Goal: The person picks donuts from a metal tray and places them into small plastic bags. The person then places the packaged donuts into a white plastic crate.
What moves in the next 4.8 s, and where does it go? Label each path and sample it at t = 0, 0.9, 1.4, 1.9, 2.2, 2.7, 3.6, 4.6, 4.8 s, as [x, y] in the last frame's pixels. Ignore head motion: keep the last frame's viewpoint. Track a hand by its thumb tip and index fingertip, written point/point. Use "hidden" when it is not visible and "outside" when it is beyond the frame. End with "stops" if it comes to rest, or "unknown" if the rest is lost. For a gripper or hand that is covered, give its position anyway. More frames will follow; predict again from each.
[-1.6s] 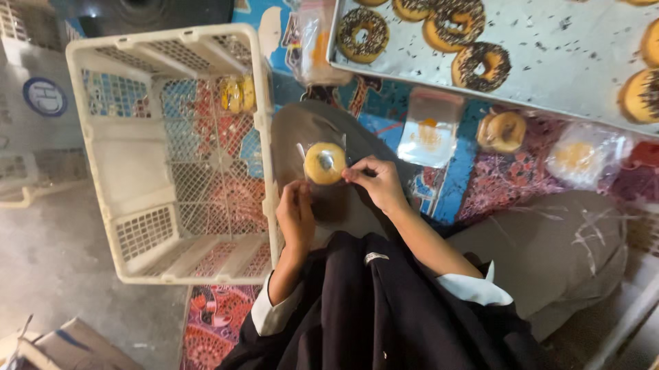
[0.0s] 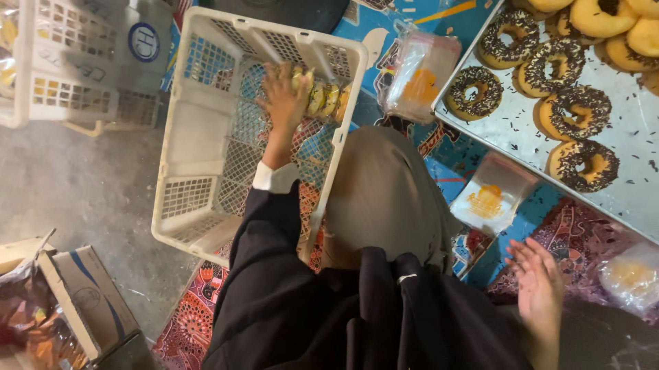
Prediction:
chocolate sprinkle donut: [574, 112] [574, 112] [574, 112] [574, 112] [574, 112] [581, 193] [513, 283] [525, 336] [517, 347]
small clear plastic bag: [491, 195] [481, 209] [486, 213] [490, 216] [489, 213] [478, 181] [542, 297] [556, 348] [543, 356]
left hand: [310, 79]/[278, 58] [452, 181]/[486, 153] [476, 209]/[499, 164] [477, 215]/[505, 167] [465, 187]/[486, 192] [454, 154]/[485, 150] [536, 275]/[550, 261] [527, 315]/[528, 313] [517, 326]/[526, 321]
right hand: [539, 255]/[530, 239] [494, 184]/[505, 170] [487, 189]/[489, 179] [491, 196]/[498, 195] [472, 279]/[494, 236] [570, 224]/outside [584, 278]/[585, 268] [588, 350]/[602, 347] [587, 327]/[597, 327]

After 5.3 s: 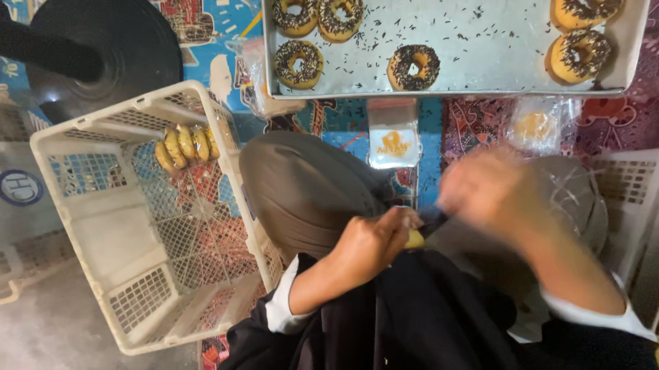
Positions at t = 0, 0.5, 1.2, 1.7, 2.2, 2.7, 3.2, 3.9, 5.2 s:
chocolate sprinkle donut: [412, 238] [380, 233] [437, 120] [453, 122] stops
chocolate sprinkle donut: [413, 68] [413, 68] [413, 68] [413, 68] [413, 68] [449, 128] [417, 144] [441, 215] [340, 203]
small clear plastic bag: [412, 234] [378, 233] [437, 120] [453, 122] stops
small clear plastic bag: [392, 135] [392, 135] [392, 135] [389, 140] [339, 134] [354, 135] [426, 163] [457, 237] [340, 203]
left hand: [405, 223]/[402, 217] [360, 190]/[370, 190] [374, 162]/[365, 134] [381, 147]/[371, 108] [319, 128]/[345, 121] [317, 124]/[341, 104] [403, 143]/[394, 120] [416, 174]/[430, 169] [333, 228]/[330, 219]
right hand: [449, 174]/[452, 170] [389, 194]/[380, 193] [432, 132]/[448, 119] [379, 126]/[378, 106] [445, 93]/[441, 64] [446, 151]/[534, 55] [441, 164]/[511, 115] [460, 175]/[455, 164] [360, 204]/[361, 191]

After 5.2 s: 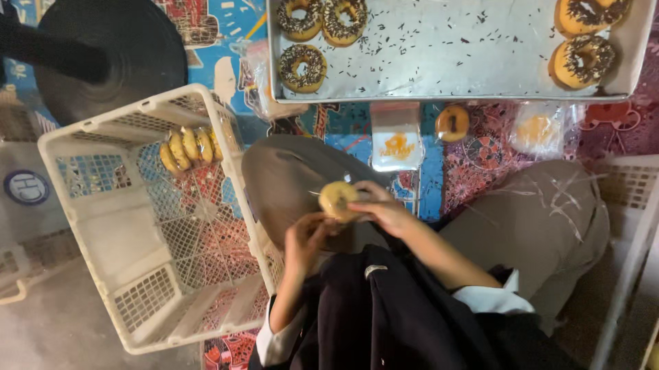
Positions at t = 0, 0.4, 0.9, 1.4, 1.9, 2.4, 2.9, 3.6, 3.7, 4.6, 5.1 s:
chocolate sprinkle donut: [452, 123] hidden hidden hidden hidden hidden hidden hidden hidden [441, 132] [125, 184]
chocolate sprinkle donut: [339, 200] [459, 119] [460, 124] [460, 124] [460, 124] [460, 124] [460, 124] [460, 124] [460, 124] [441, 126] [111, 187]
chocolate sprinkle donut: [344, 18] [344, 18] [344, 18] [341, 16] [404, 157] [408, 156] [440, 237] [390, 245] [362, 217] [440, 122] [96, 189]
small clear plastic bag: [339, 200] [459, 118] [460, 124] [460, 124] [460, 124] [460, 124] [460, 124] [460, 124] [460, 124] hidden hidden
small clear plastic bag: [395, 139] [395, 139] [379, 143] [301, 138] [370, 141] [408, 161] [441, 237] [389, 247] [360, 220] [441, 122] [92, 191]
left hand: [332, 226]/[329, 216] [389, 148]/[375, 111] [376, 133]/[354, 111] [272, 126]/[297, 107] [332, 133]/[353, 112] [397, 164]/[398, 146] [426, 213]/[434, 211] [376, 220]/[383, 210] [338, 210]/[339, 206] [451, 144]/[410, 127] [142, 183]/[71, 186]
right hand: [359, 202]/[361, 190] [430, 123]/[435, 117] [379, 151]/[382, 141] [333, 44]/outside [413, 191]/[496, 132] [429, 200]/[492, 149] [461, 223]/[455, 211] [400, 223]/[389, 212] [378, 195]/[369, 188] [458, 133]/[460, 120] [388, 196]/[380, 173]

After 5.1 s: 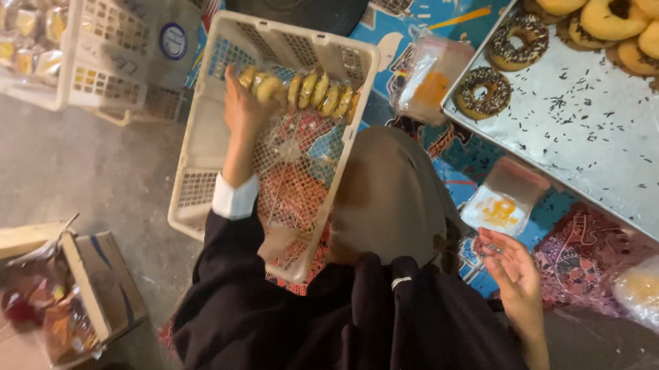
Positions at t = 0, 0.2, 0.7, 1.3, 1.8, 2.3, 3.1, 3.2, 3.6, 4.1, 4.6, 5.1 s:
chocolate sprinkle donut: [276, 90] [290, 87] [296, 73] stops
chocolate sprinkle donut: [265, 86] [279, 73] stops
chocolate sprinkle donut: [248, 79] [258, 70] [267, 68] stops
chocolate sprinkle donut: [483, 92] [483, 92] [483, 92] [483, 92] [483, 92] [539, 162] [549, 279] [535, 289] [513, 332] [479, 286] [434, 222] [590, 238]
small clear plastic bag: [248, 79] [258, 69] [262, 62] hidden hidden hidden hidden hidden hidden hidden hidden hidden
small clear plastic bag: [504, 200] [504, 200] [504, 200] [486, 210] [456, 181] [440, 153] [549, 274] [539, 284] [517, 329] [482, 288] [436, 222] [596, 239]
small clear plastic bag: hidden hidden hidden hidden hidden hidden hidden [536, 208] [536, 208] [536, 208] [536, 208] [504, 214]
left hand: [284, 98]/[237, 65] [291, 69]/[252, 49] [274, 70]/[254, 81] [488, 207]/[506, 165] [445, 143]/[474, 155] [419, 128]/[453, 120] [547, 247]/[552, 232] [556, 272]/[564, 265] [517, 312]/[531, 312] [494, 250]/[494, 256] [413, 226]/[415, 212] [494, 213]/[514, 171]
right hand: [488, 257]/[492, 231] [493, 260]/[494, 239] [540, 277]/[538, 263] [499, 180]/[509, 163] [466, 221]/[483, 190] [519, 182]/[606, 143] [575, 278]/[582, 268] [587, 287]/[591, 276] [629, 340]/[639, 328] [503, 274]/[492, 254] [444, 231]/[453, 220] [514, 192]/[529, 174]

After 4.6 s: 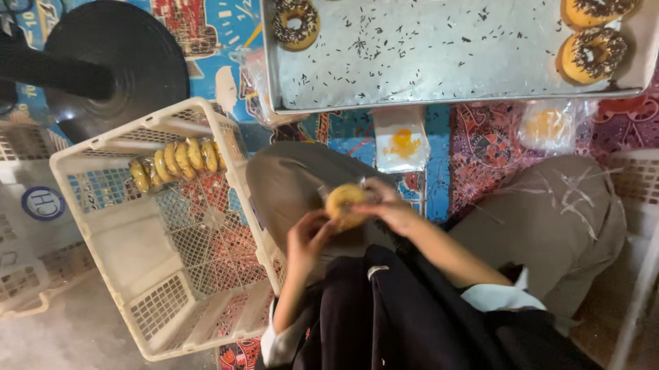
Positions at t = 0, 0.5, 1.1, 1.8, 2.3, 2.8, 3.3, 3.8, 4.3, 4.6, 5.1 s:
chocolate sprinkle donut: [347, 205] [462, 130] stops
chocolate sprinkle donut: [295, 24] [295, 24] [295, 24] [395, 154] [402, 139] [454, 258] [430, 259] [334, 219] [473, 128] stops
chocolate sprinkle donut: [592, 56] [592, 56] [592, 56] [592, 56] [592, 56] [592, 56] [592, 56] [592, 56] [592, 56] [592, 56] [573, 57]
small clear plastic bag: [347, 205] [462, 129] [462, 129] [462, 129] [462, 129] [462, 129] [462, 129] [462, 129] hidden hidden hidden
small clear plastic bag: [401, 140] [398, 154] [356, 146] [348, 135] [412, 152] [459, 259] [433, 263] [335, 219] [473, 128] stops
left hand: [331, 223]/[326, 209] [395, 157]/[383, 116] [331, 138]/[352, 132] [303, 122]/[326, 103] [405, 148]/[396, 128] [445, 234]/[447, 229] [401, 236]/[426, 221] [329, 239]/[329, 230] [394, 151]/[382, 110] [393, 151]/[372, 110] [372, 129]/[394, 125]
right hand: [363, 203]/[364, 189] [394, 132]/[394, 111] [374, 211]/[363, 177] [392, 168]/[454, 93] [450, 175]/[483, 150] [483, 216]/[482, 204] [419, 253]/[411, 241] [349, 222]/[351, 212] [425, 125]/[427, 110] [385, 125]/[382, 97] [530, 91]/[569, 43]

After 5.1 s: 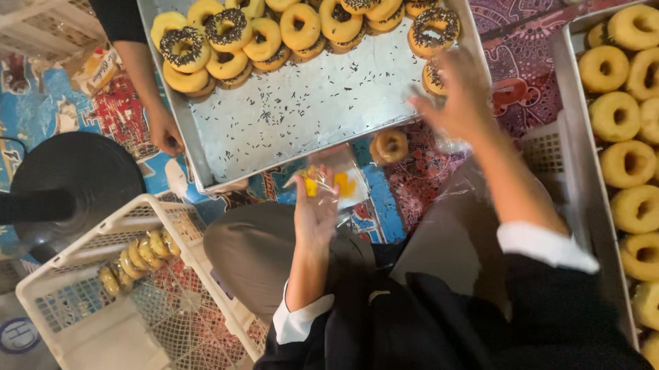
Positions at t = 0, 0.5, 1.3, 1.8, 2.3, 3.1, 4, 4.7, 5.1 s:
chocolate sprinkle donut: [387, 149] [387, 149] [387, 149] [387, 149] [387, 149] [387, 149] [303, 207] hidden hidden
chocolate sprinkle donut: [390, 145] [390, 145] [390, 145] [390, 145] [390, 145] [390, 145] [308, 217] [195, 260] hidden
chocolate sprinkle donut: [441, 77] [413, 200] [343, 197] [386, 262] [390, 270] [294, 249] [314, 229] [190, 267] [171, 277]
small clear plastic bag: [390, 145] [390, 145] [390, 145] [390, 145] [390, 145] [390, 145] [308, 217] hidden hidden
small clear plastic bag: [315, 185] [342, 185] [348, 214] [376, 272] [384, 275] [292, 250] [312, 230] [189, 267] [171, 277]
left hand: [301, 178]/[320, 170] [317, 178]/[339, 159] [355, 199]/[357, 190] [369, 242]/[379, 238] [354, 271]/[367, 255] [277, 270]/[280, 257] [310, 241]/[277, 206] [201, 262]/[180, 263] [208, 236]/[193, 232]
right hand: [409, 115]/[423, 71] [407, 219]/[455, 140] [386, 219]/[402, 193] [390, 240]/[377, 231] [385, 289]/[380, 279] [365, 246]/[361, 249] [417, 161]/[393, 163] [499, 180]/[476, 179] [440, 183]/[431, 167]

